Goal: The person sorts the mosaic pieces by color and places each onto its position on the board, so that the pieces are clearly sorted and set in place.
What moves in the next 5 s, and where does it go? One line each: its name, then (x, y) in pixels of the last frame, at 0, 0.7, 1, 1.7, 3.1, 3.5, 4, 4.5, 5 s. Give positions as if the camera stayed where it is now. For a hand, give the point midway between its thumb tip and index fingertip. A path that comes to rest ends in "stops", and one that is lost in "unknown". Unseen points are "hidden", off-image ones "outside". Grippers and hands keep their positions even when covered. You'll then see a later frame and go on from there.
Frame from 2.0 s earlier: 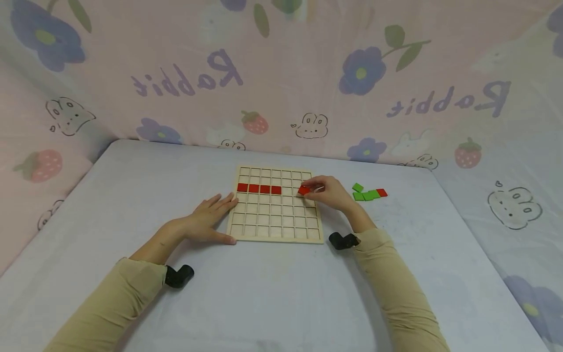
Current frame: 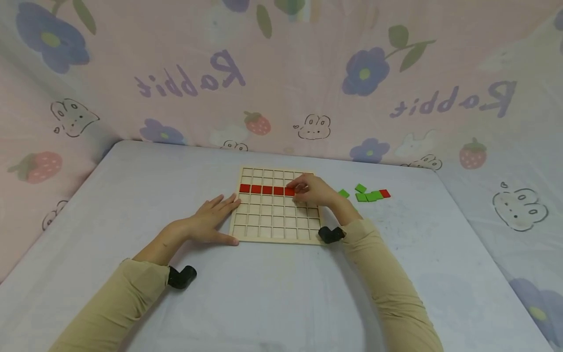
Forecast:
right hand: (293, 193) (302, 191) (306, 189) (322, 187) (354, 187) (360, 188) (369, 190) (373, 190) (377, 191)

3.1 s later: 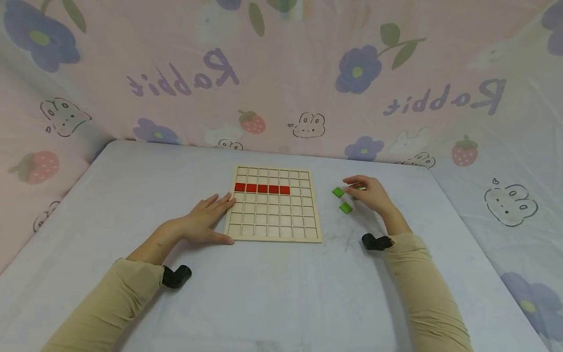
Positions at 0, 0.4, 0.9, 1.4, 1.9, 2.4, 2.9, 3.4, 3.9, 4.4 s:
right hand: (348, 185) (354, 186) (363, 188) (368, 188) (372, 189) (378, 192) (383, 197) (384, 198) (381, 196) (374, 192)

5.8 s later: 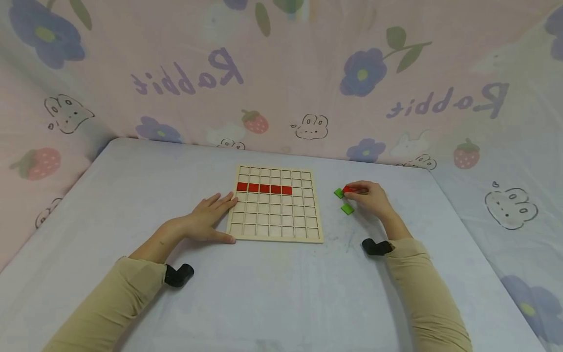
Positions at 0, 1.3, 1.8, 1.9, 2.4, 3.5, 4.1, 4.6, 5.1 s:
red square mosaic tile: (349, 190) (327, 186) (319, 186) (318, 186) (310, 187) (300, 190) stops
right hand: (351, 190) (328, 187) (319, 188) (318, 188) (310, 189) (301, 191) (299, 192) (300, 191) (305, 189)

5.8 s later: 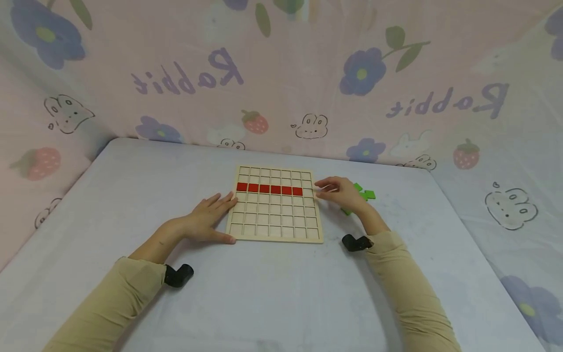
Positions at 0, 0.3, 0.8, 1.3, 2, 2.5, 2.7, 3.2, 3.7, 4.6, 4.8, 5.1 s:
right hand: (319, 190) (324, 191) (332, 196) (337, 198) (346, 201) (350, 204) (350, 206) (350, 211) (350, 212) (347, 212) stops

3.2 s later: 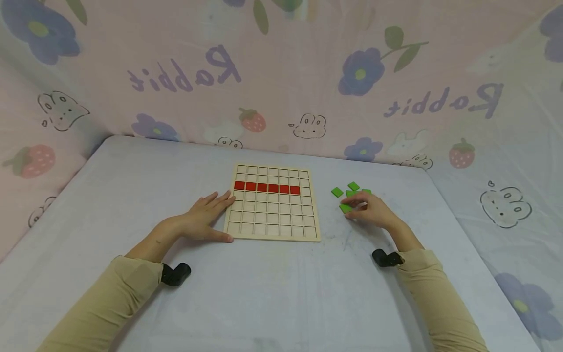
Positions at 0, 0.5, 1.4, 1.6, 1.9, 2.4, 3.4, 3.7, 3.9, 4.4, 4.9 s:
green square mosaic tile: (345, 208) (342, 208) (340, 209) (339, 208) (336, 206) (330, 203) (316, 199) (312, 198) (309, 196) (301, 195) (291, 193)
right hand: (348, 210) (348, 211) (344, 210) (343, 210) (341, 209) (335, 205) (319, 200) (315, 199) (312, 199) (304, 197) (294, 194)

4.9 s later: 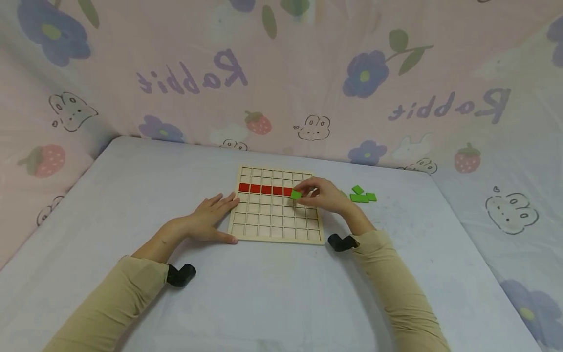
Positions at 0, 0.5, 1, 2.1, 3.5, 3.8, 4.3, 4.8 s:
green square mosaic tile: (296, 196) (283, 195) (274, 195) (255, 195) (244, 196) stops
right hand: (299, 196) (285, 197) (275, 197) (254, 196) (245, 197) (245, 197) (251, 197) (268, 196)

